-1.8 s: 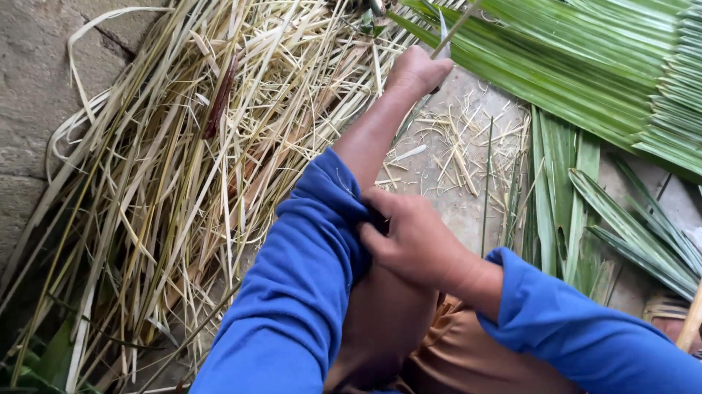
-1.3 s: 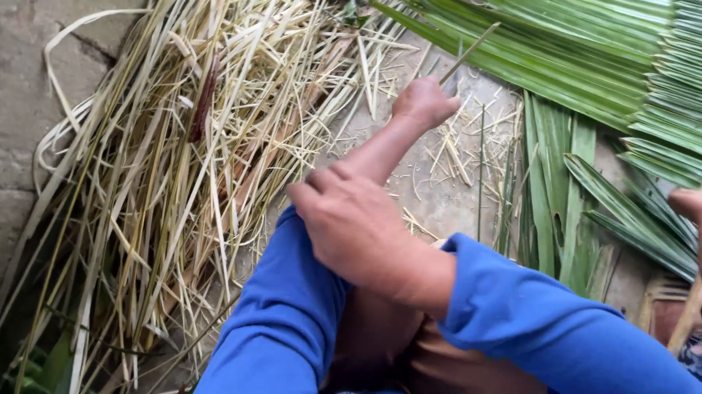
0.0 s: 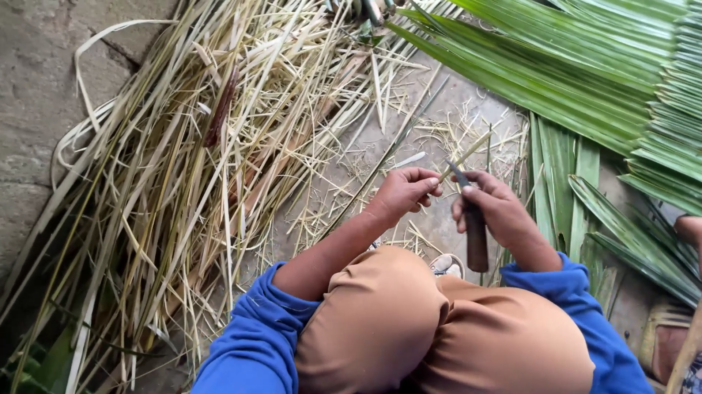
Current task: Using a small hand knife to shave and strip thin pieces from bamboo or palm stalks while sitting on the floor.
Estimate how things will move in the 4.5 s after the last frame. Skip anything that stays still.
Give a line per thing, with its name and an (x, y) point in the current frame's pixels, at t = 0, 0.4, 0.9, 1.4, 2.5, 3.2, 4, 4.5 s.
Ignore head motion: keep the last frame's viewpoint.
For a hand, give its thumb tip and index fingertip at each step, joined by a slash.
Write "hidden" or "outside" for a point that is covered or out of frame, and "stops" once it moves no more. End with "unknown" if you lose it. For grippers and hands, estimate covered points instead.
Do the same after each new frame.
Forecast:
small wooden-handled knife: (473, 214) (469, 218) (489, 201) (474, 212) (485, 203) (469, 213) (481, 202) (497, 203)
thin green bamboo strip: (439, 181) (427, 196) (429, 202) (430, 189) (433, 193) (433, 186) (438, 190) (428, 193)
left hand: (434, 181)/(438, 178) (436, 184)/(435, 186) (429, 197)/(429, 199) (422, 189)/(426, 189) (424, 198)/(427, 192) (428, 192)/(430, 183) (426, 198)/(430, 189) (419, 199)/(422, 190)
right hand: (469, 189)/(459, 173) (458, 197)/(443, 175) (486, 175)/(480, 159) (467, 183)/(457, 164) (482, 170)/(477, 158) (461, 185)/(457, 166) (478, 169)/(472, 161) (498, 166)/(491, 155)

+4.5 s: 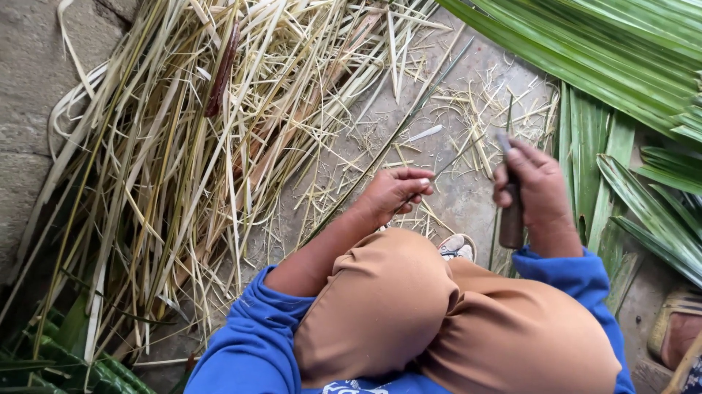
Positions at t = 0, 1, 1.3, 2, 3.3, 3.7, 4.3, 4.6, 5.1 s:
small wooden-handled knife: (511, 190) (478, 198) (496, 187) (468, 208) (469, 214) (468, 209) (526, 178) (496, 192) (472, 200)
thin green bamboo strip: (435, 176) (440, 176) (442, 180) (435, 182) (433, 186) (433, 187) (432, 197) (437, 181) (440, 170)
left hand: (425, 183)/(430, 172) (432, 184)/(439, 178) (431, 191)/(437, 185) (429, 187)/(433, 181) (429, 181)/(431, 182) (428, 183)/(433, 187) (422, 197)/(427, 199) (429, 185)/(432, 183) (431, 176)/(434, 173)
right hand: (515, 149)/(508, 137) (475, 164)/(470, 159) (496, 153)/(493, 148) (457, 180)/(447, 167) (455, 183)/(441, 174) (459, 180)/(447, 173) (531, 138)/(519, 124) (490, 159)/(486, 134) (465, 167)/(459, 159)

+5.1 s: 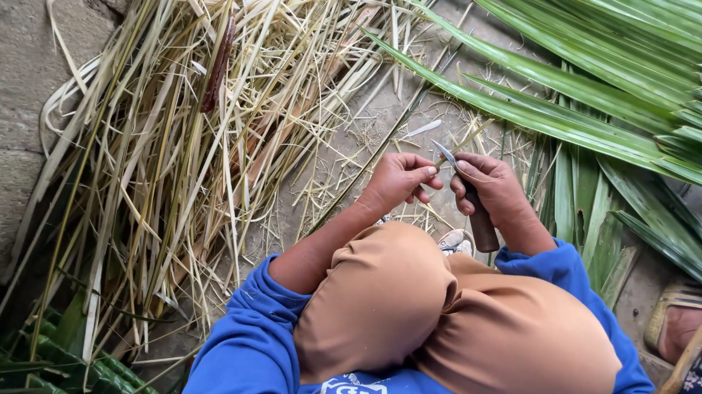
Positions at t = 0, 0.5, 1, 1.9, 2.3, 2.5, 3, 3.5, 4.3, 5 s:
small wooden-handled knife: (472, 195) (470, 198) (495, 184) (498, 193) (489, 198) (488, 198) (487, 201) (492, 206) (504, 203) (481, 208)
thin green bamboo strip: (439, 165) (440, 170) (438, 177) (429, 179) (450, 160) (451, 166) (446, 170) (445, 178) (437, 170) (438, 176)
left hand: (431, 171)/(433, 168) (431, 176)/(433, 174) (428, 186)/(431, 183) (415, 190)/(419, 187) (449, 162)/(452, 158) (450, 162)/(451, 161) (448, 170)/(449, 168) (446, 181)/(449, 181) (433, 170)/(440, 171) (441, 174)/(442, 169)
right hand: (464, 162)/(458, 154) (460, 166)/(456, 160) (489, 146)/(487, 145) (490, 157)/(480, 140) (481, 168)/(468, 150) (478, 170)/(464, 150) (475, 177)/(458, 156) (473, 183)/(452, 167) (494, 169)/(477, 171) (470, 183)/(454, 162)

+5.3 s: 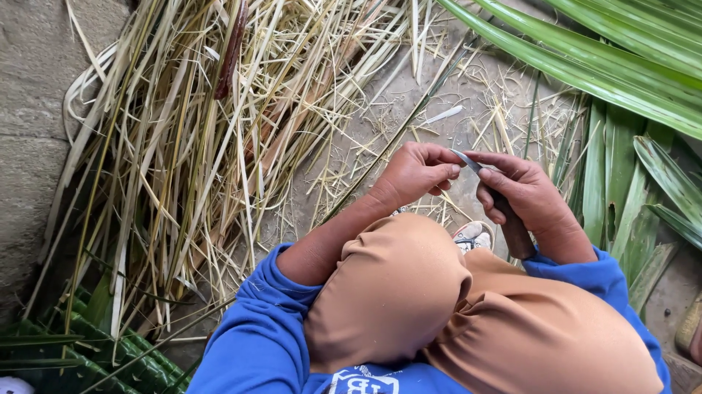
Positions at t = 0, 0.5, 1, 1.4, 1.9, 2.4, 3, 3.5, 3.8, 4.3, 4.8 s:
small wooden-handled knife: (499, 200) (499, 206) (501, 213) (576, 182) (504, 201) (498, 200) (499, 201) (507, 205) (553, 206) (518, 199) (494, 194)
thin green bamboo strip: (458, 167) (453, 174) (443, 193) (454, 203) (463, 168) (462, 165) (462, 168) (466, 168) (441, 155) (463, 152) (466, 144)
left hand: (456, 171)/(460, 162) (455, 173)/(457, 168) (452, 191)/(458, 187) (449, 196)/(456, 194) (455, 165)/(459, 164) (460, 164)/(459, 159) (460, 165)/(459, 162) (464, 166)/(465, 163) (436, 156)/(442, 156) (459, 158)/(462, 157) (470, 147)/(466, 149)
right hand: (490, 172)/(474, 152) (484, 178)/(467, 154) (480, 188)/(464, 152) (585, 138)/(576, 111) (490, 168)/(481, 138) (487, 169)/(475, 141) (486, 169)/(479, 143) (495, 173)/(490, 147) (561, 167)/(558, 148) (514, 161)/(504, 140) (487, 157)/(484, 138)

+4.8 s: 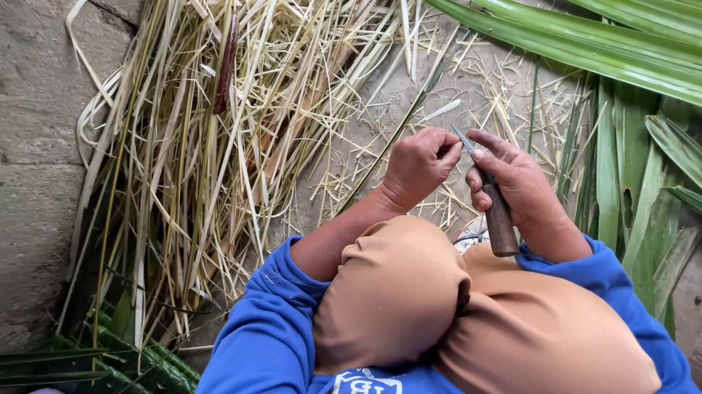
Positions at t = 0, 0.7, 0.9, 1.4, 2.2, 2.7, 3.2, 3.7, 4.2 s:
small wooden-handled knife: (490, 189) (515, 185) (502, 188) (494, 190) (494, 190) (494, 192) (495, 187) (493, 192) (490, 191)
left hand: (461, 143)/(456, 146) (459, 143)/(457, 143) (459, 146)/(461, 146) (461, 146)/(461, 149) (461, 145)/(459, 136) (452, 155)/(456, 152) (455, 149)/(460, 144) (456, 152)/(458, 148) (460, 153)/(461, 152)
right hand: (479, 152)/(476, 132) (512, 143)/(510, 127) (492, 149)/(488, 127) (485, 154)/(476, 136) (484, 154)/(478, 138) (483, 153)/(476, 138) (484, 151)/(476, 134) (481, 157)/(470, 137) (478, 154)/(472, 144)

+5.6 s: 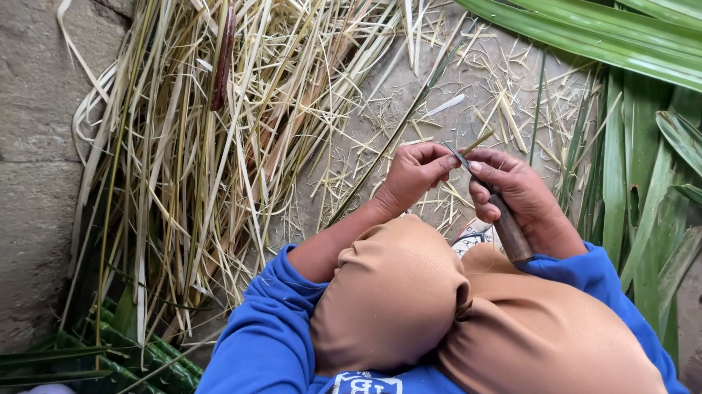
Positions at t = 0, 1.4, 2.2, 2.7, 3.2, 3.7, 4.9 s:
small wooden-handled knife: (494, 197) (480, 194) (436, 187) stops
thin green bamboo strip: (462, 153) (442, 147) (456, 153) (474, 137) (474, 125) (471, 137) (467, 143)
left hand: (454, 158)/(456, 162) (434, 154)/(440, 144) (472, 135)/(477, 127) (482, 122)/(490, 114) (473, 115)/(483, 109) (495, 87)/(499, 110) (468, 64)/(469, 105)
right hand: (477, 162)/(472, 150) (481, 172)/(501, 156) (490, 132)/(483, 116) (508, 113)/(514, 102) (499, 132)/(498, 119) (524, 121)/(518, 113) (483, 143)/(481, 135)

